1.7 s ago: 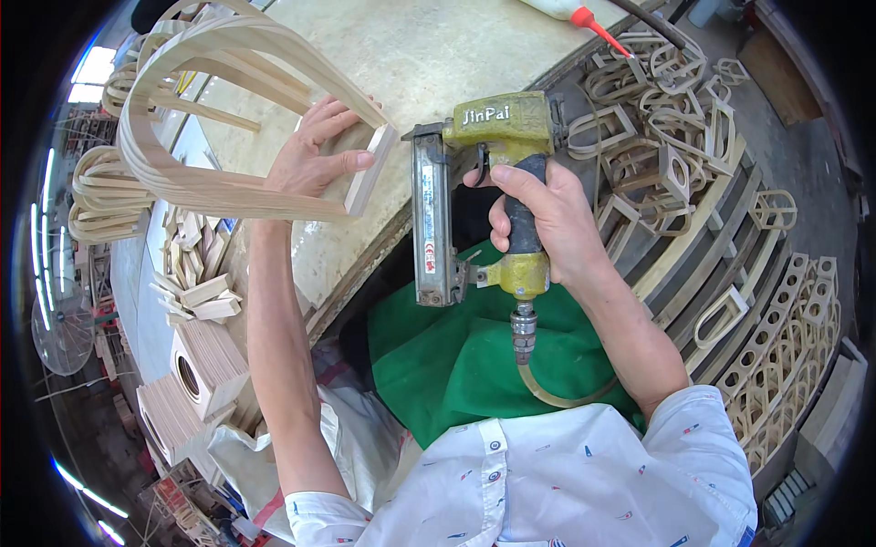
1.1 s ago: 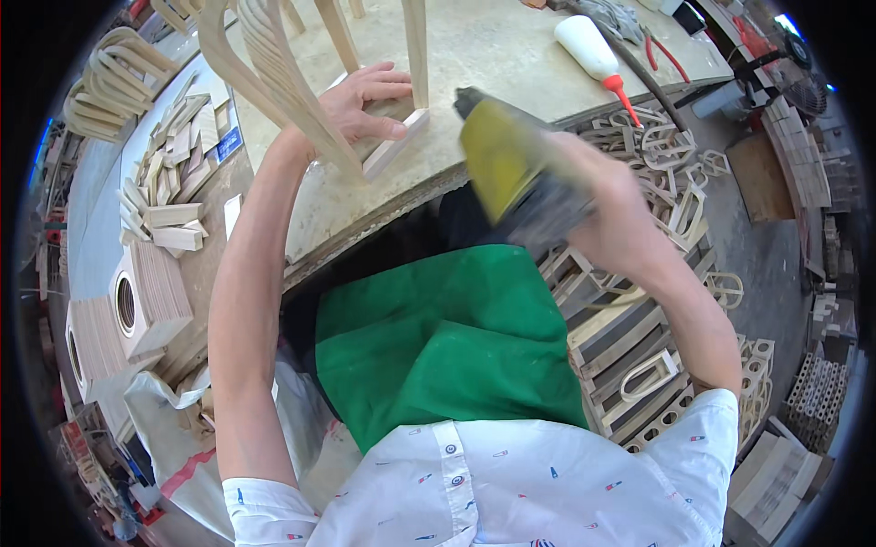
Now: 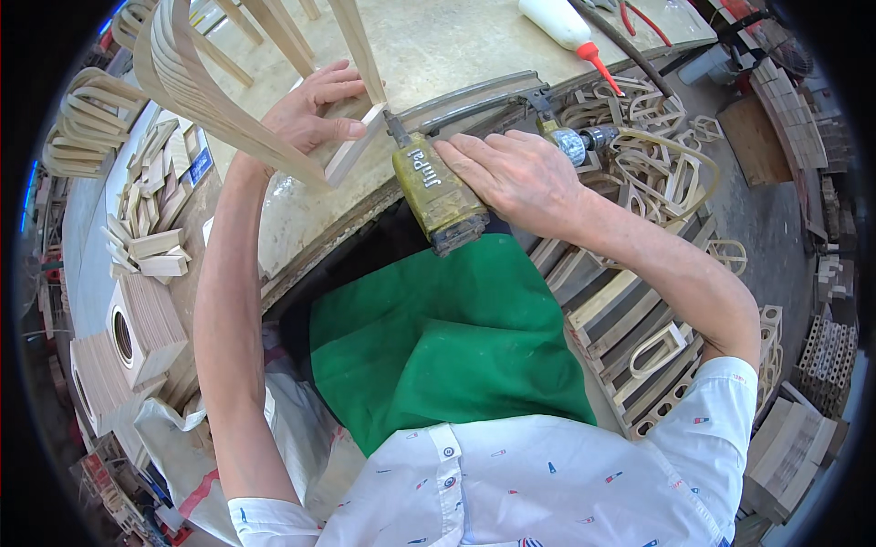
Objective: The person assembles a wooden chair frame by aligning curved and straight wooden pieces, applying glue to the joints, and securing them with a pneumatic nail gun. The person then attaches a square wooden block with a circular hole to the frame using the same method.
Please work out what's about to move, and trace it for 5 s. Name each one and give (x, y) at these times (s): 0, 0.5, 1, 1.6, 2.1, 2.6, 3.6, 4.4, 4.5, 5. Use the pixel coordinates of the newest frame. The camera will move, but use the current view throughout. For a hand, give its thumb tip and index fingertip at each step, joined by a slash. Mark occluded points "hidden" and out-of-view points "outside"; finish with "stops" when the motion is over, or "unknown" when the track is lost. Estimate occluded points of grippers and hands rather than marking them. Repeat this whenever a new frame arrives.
yellow-green pneumatic nail gun: (458, 164) (459, 166) (458, 165) (477, 38) (452, 42) (468, 51) stops
arched wooden frame: (260, 79) (260, 81) (260, 74) (280, 80) (283, 73) (297, 58) (267, 86) (256, 78) (254, 79) (246, 87)
short flat wooden slat: (208, 231) (208, 231) (208, 231) (208, 231) (208, 231) (212, 237) (341, 184) (347, 150) (346, 152) (336, 155)
left hand: (363, 133)/(372, 86) (363, 132)/(371, 86) (363, 131)/(369, 85) (236, 163)/(225, 138) (256, 147)/(247, 136) (226, 248)/(207, 244) (280, 201)/(276, 158) (313, 179)/(307, 159) (311, 181)/(306, 160) (323, 193)/(317, 161)
right hand: (476, 179)/(447, 144) (474, 182)/(446, 148) (472, 183)/(449, 152) (475, 8)/(485, 28) (448, 30)/(461, 9) (356, 122)/(358, 102) (371, 172)/(367, 163) (375, 137)/(365, 128) (370, 138)/(361, 129) (359, 141)/(353, 131)

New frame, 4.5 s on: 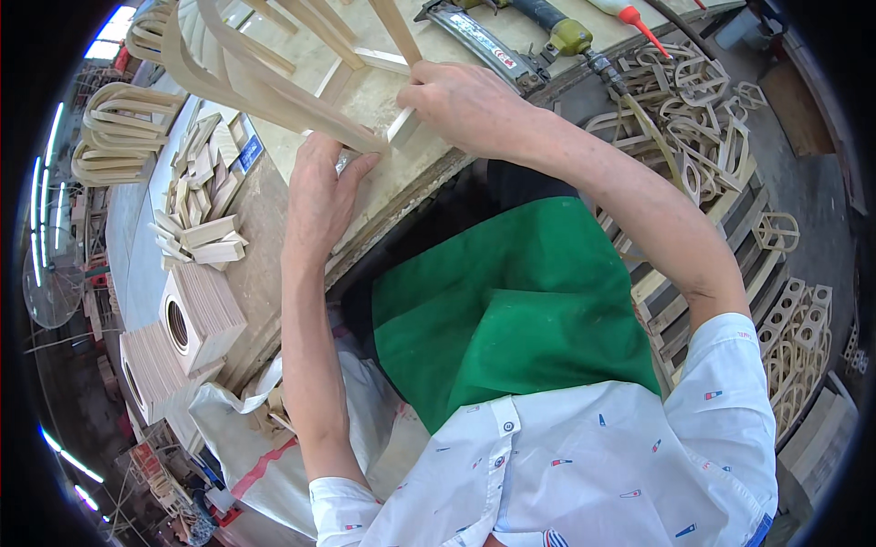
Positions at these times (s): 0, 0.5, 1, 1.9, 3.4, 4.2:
yellow-green pneumatic nail gun: (517, 25) (517, 25) (517, 25) (517, 25) (521, 72) (474, 193)
left hand: (370, 155)/(362, 136) (383, 166)/(374, 136) (384, 165)/(386, 123) (388, 158)/(384, 141) (377, 164)/(369, 160) (382, 156)/(378, 148)
right hand: (426, 110)/(416, 101) (415, 113)/(407, 104) (418, 118)/(411, 115) (410, 123)/(402, 109) (518, 25)/(511, 35) (487, 196)/(473, 182)

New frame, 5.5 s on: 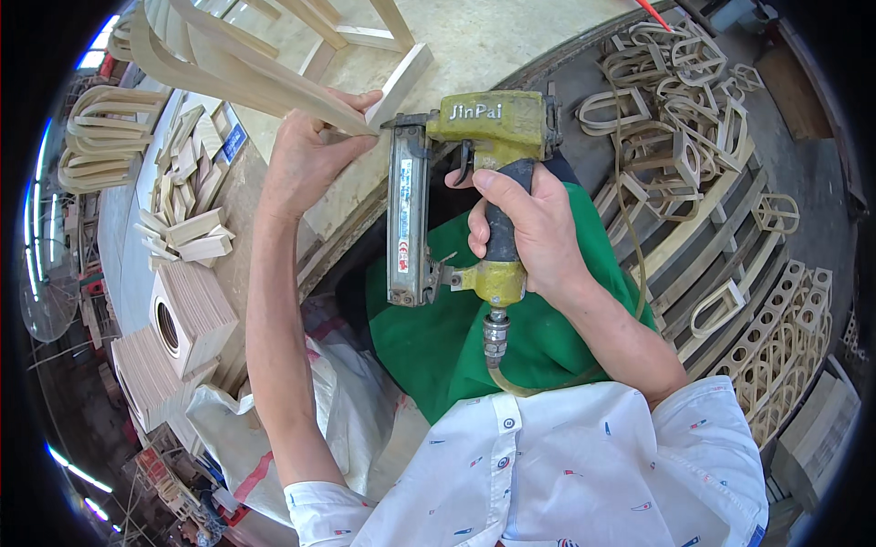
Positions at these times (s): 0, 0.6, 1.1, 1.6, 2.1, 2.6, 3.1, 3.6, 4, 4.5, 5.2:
yellow-green pneumatic nail gun: (472, 171) (471, 170) (472, 166) (528, 99) (521, 88) (518, 90) (508, 90) (505, 91) (508, 89) (524, 100) (514, 92)
arched wooden frame: (274, 60) (277, 64) (275, 59) (275, 36) (266, 43) (265, 45) (263, 43) (263, 45) (264, 40) (249, 72) (251, 72)
short flat wooden slat: (400, 85) (400, 86) (398, 85) (391, 96) (385, 97) (386, 97) (383, 96) (381, 97) (382, 95) (377, 107) (380, 105)
left hand: (371, 140)/(369, 127) (369, 139)/(368, 126) (367, 139)/(366, 123) (363, 82)/(359, 37) (391, 102)/(396, 42) (396, 101)/(393, 42) (393, 99)/(389, 42) (381, 98)/(391, 41) (381, 96)/(394, 41) (375, 112)/(378, 58) (377, 112)/(381, 57)
right hand: (484, 173)/(470, 161) (482, 172)/(470, 158) (482, 167)/(469, 161) (546, 99)/(527, 96) (528, 93)/(508, 88) (528, 94)/(507, 89) (516, 96)/(497, 90) (513, 97)/(499, 93) (517, 93)/(500, 90) (528, 115)/(518, 110) (519, 110)/(505, 103)

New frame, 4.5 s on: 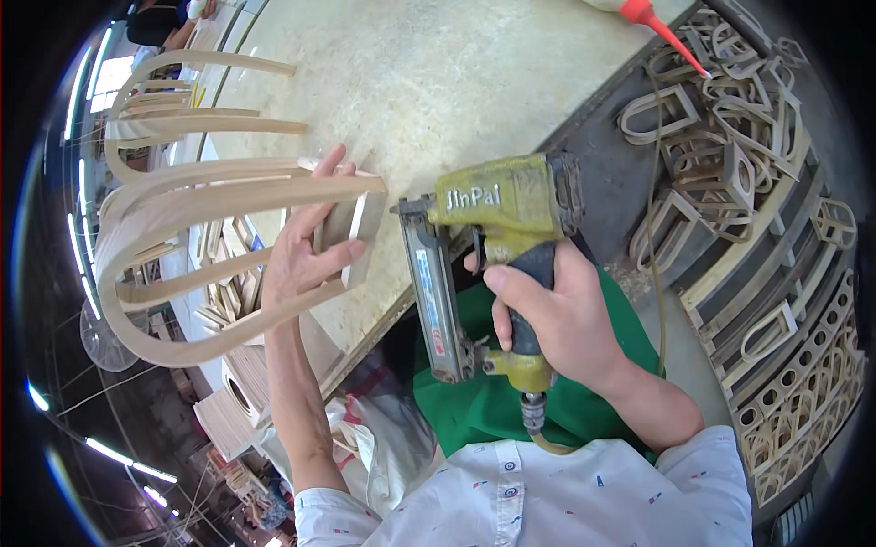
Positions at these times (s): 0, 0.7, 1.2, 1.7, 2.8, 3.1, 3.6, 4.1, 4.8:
yellow-green pneumatic nail gun: (490, 249) (483, 236) (496, 216) (488, 266) (468, 236) (471, 235) (469, 231) (411, 27) (401, 38)
arched wooden frame: (233, 246) (234, 247) (238, 211) (276, 183) (275, 198) (272, 191) (269, 194) (266, 185) (271, 204)
short flat wooden slat: (361, 238) (363, 238) (367, 227) (374, 209) (371, 216) (374, 211) (373, 215) (365, 224) hidden
left hand: (359, 251)/(354, 171) (359, 252)/(356, 171) (365, 238)/(364, 160) (370, 222)/(375, 141) (367, 227)/(367, 137) (366, 220)/(366, 138) (366, 224)/(370, 139) (302, 229)/(293, 187) (220, 261)/(220, 231)
right hand: (494, 271)/(494, 245) (487, 258)/(479, 236) (523, 227)/(510, 192) (558, 263)/(457, 230) (501, 239)/(446, 215) (505, 241)/(454, 217) (499, 236)/(454, 211) outside outside/(417, 2)

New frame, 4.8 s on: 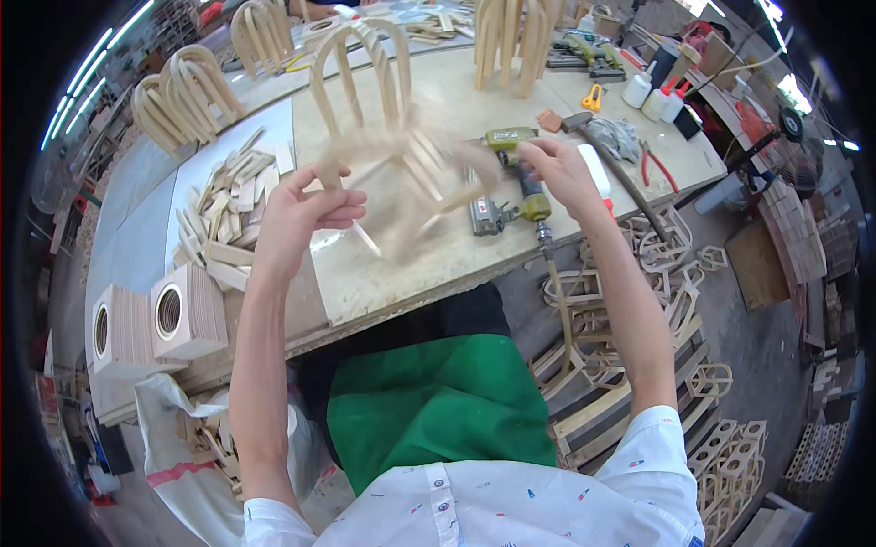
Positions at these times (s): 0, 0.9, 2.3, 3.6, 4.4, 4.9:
arched wooden frame: (408, 185) (375, 165) (423, 200) (439, 208) (430, 205) (427, 199)
white glue bottle with red nozzle: (597, 174) (597, 174) outside outside outside outside
left hand: (340, 182)/(346, 168) (335, 226)/(327, 194) (332, 208)/(338, 190) (342, 209)/(352, 187) (341, 210)/(341, 204) (337, 211)/(338, 206)
right hand: (519, 142)/(519, 153) (461, 238)/(460, 207) outside outside outside outside

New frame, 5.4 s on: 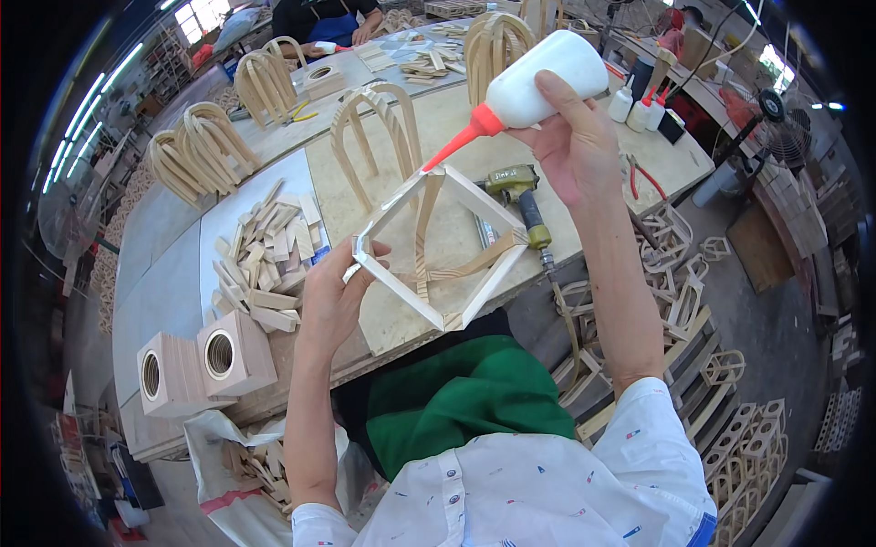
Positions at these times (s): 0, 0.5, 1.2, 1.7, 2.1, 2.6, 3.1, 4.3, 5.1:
arched wooden frame: (441, 249) (438, 247) (431, 242) (420, 234) (418, 235) (418, 234) (421, 232) (419, 223) (420, 222)
white glue bottle with red nozzle: (539, 83) (540, 85) (585, 110) (623, 134) (608, 146) (609, 134) (612, 130) (584, 163) (623, 138)
left hand: (377, 266)/(378, 251) (377, 266)/(377, 251) (373, 264)/(372, 251) (362, 255)/(368, 244) (362, 252)/(371, 244) (363, 254)/(370, 244) (364, 259)/(368, 236) (366, 260)/(362, 228) (375, 261)/(366, 228)
right hand: (546, 76)/(539, 56) (539, 79)/(538, 60) (590, 105)/(583, 89) (640, 134)/(620, 108) (625, 144)/(605, 118) (623, 134)/(602, 107) (621, 128)/(610, 105) (596, 161)/(577, 136) (637, 135)/(622, 109)

